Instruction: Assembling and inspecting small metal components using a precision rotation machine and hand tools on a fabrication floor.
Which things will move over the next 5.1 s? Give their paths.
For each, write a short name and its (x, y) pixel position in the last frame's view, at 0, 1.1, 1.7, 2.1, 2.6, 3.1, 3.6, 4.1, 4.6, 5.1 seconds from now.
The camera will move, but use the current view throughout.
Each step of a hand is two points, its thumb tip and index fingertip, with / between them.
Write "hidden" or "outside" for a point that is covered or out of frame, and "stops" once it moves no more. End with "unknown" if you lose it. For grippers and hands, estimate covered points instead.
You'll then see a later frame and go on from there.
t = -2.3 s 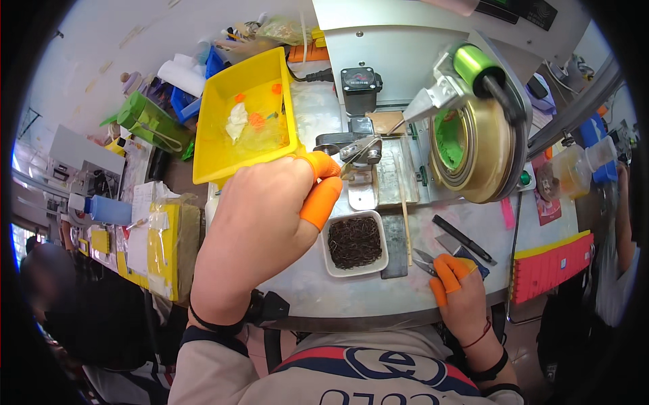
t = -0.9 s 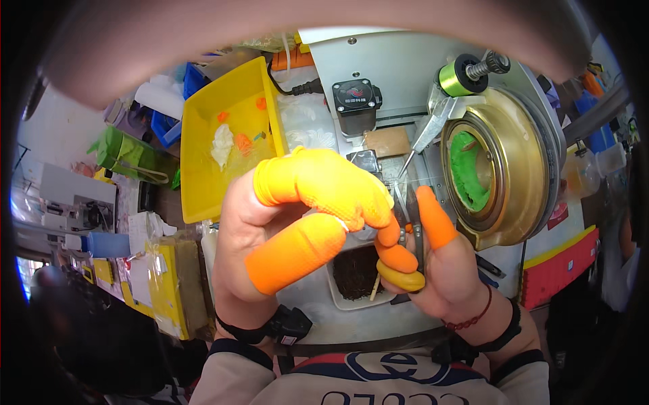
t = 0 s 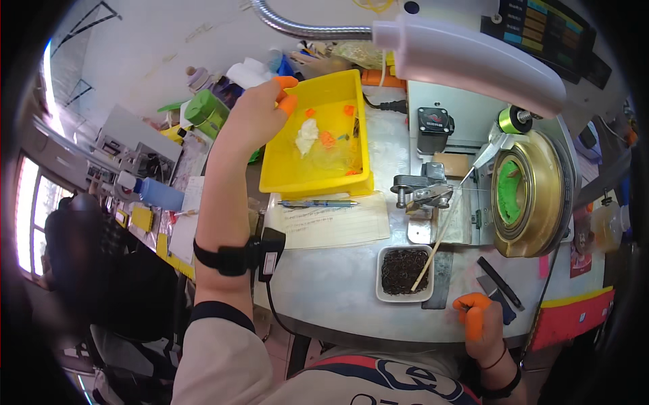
metal thread snips: hidden hidden hidden (489, 202) (487, 200) (500, 277) (507, 281) (489, 280) (469, 264) hidden
left hand: (286, 106)/(286, 89) (251, 78)/(248, 48) (378, 183)/(379, 167) (391, 177)/(408, 177) (439, 199)/(441, 181) (439, 283)/(456, 280) (445, 278)/(458, 274) (453, 282)/(453, 273) (455, 286)/(453, 268) (447, 281)/(449, 273)

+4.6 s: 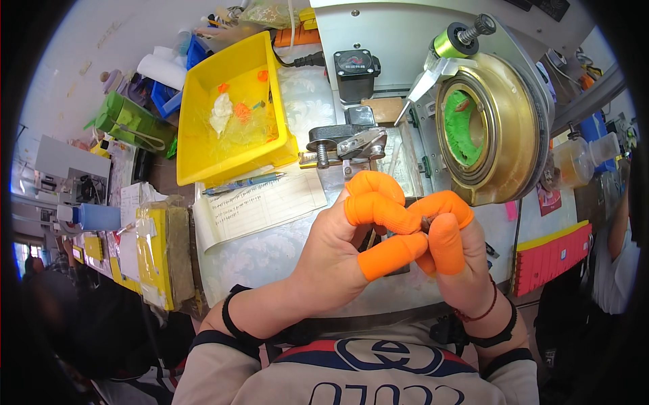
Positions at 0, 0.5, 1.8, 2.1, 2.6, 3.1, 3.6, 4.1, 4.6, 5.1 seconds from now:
metal thread snips: (430, 225) hidden (430, 249) stops
white glue bottle with blue nozzle: hidden hidden (604, 290) (527, 328) (516, 315) (599, 297) (630, 158) hidden hidden hidden
left hand: (418, 254)/(411, 233) (408, 248)/(407, 240) (397, 235)/(414, 240) (404, 236)/(411, 242) (405, 242)/(402, 245) (396, 234)/(406, 237) (381, 220)/(380, 221) (395, 219)/(395, 222) (405, 218)/(410, 219) (408, 221)/(420, 225)
right hand: (432, 221)/(404, 223) (432, 254)/(424, 226) (591, 326)/(611, 263) (584, 334)/(566, 291) (574, 314)/(537, 281) unknown

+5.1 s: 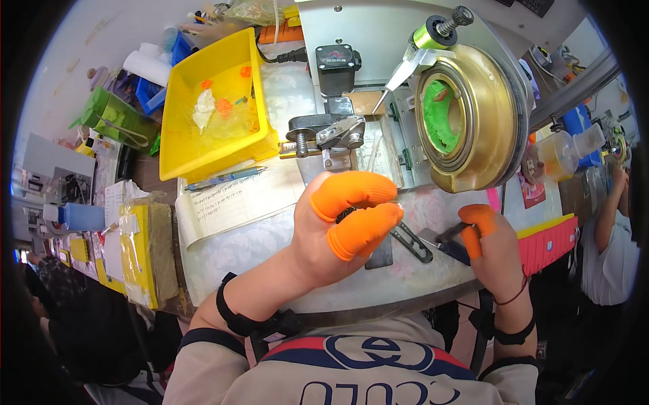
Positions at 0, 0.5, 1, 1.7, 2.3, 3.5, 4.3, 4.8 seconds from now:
black utility knife: (456, 231) (549, 250) (526, 229) (512, 232) (457, 236) stops
left hand: (389, 211)/(401, 212) (384, 217)/(389, 213) (389, 217)/(398, 187) (392, 231)/(404, 207) (400, 183)/(416, 169) (470, 257)/(485, 221) (434, 237)/(459, 228) (436, 234)/(472, 238)
right hand: (467, 235)/(466, 219) (543, 287)/(576, 188) (472, 250)/(532, 148) (456, 256)/(513, 159) (494, 197)/(500, 177) (499, 222)/(511, 208) (452, 255)/(471, 234) (526, 178)/(542, 145)

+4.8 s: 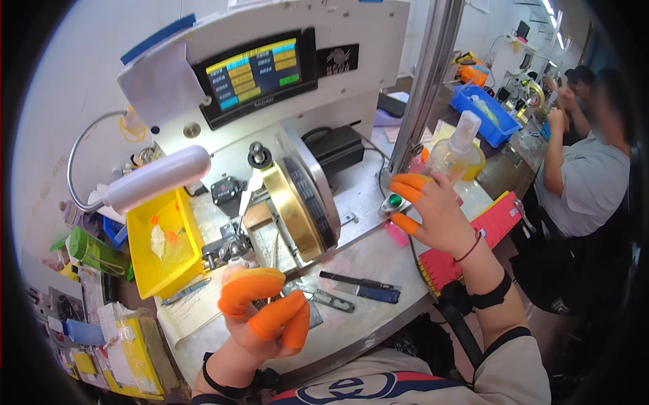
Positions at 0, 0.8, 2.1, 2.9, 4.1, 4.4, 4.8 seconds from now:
left hand: (297, 302)/(302, 300) (236, 277)/(225, 275) (284, 294)/(279, 278) (295, 307)/(290, 294) (300, 332)/(311, 327) (357, 348)/(381, 339) (437, 302)/(454, 251)

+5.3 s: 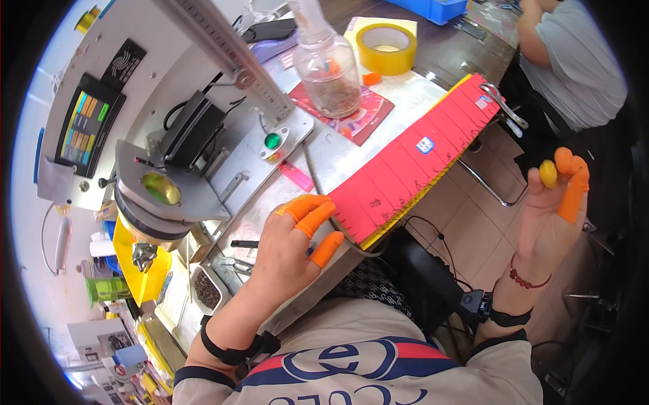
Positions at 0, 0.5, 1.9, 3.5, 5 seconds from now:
left hand: (333, 239)/(331, 205) (299, 309)/(292, 295) (214, 312)/(203, 307) (108, 351)/(101, 343) (254, 300)/(243, 296)
right hand: (583, 181)/(570, 159) (324, 305)/(327, 287) (229, 319)/(213, 294) (479, 26)/(441, 6) (237, 198)/(187, 195)

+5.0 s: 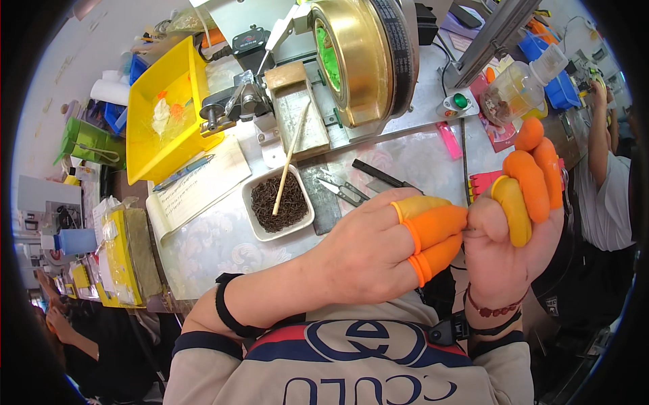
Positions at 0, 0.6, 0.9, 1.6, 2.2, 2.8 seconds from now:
left hand: (429, 244)/(452, 236) (419, 262)/(446, 242) (417, 258)/(446, 243) (425, 269)/(431, 259) (423, 275)/(432, 262) (408, 260)/(416, 248)
right hand: (549, 154)/(527, 115) (565, 177)/(544, 139) (543, 209)/(530, 160) (611, 163)/(597, 102) (609, 162)/(567, 88) (510, 256)/(506, 167)

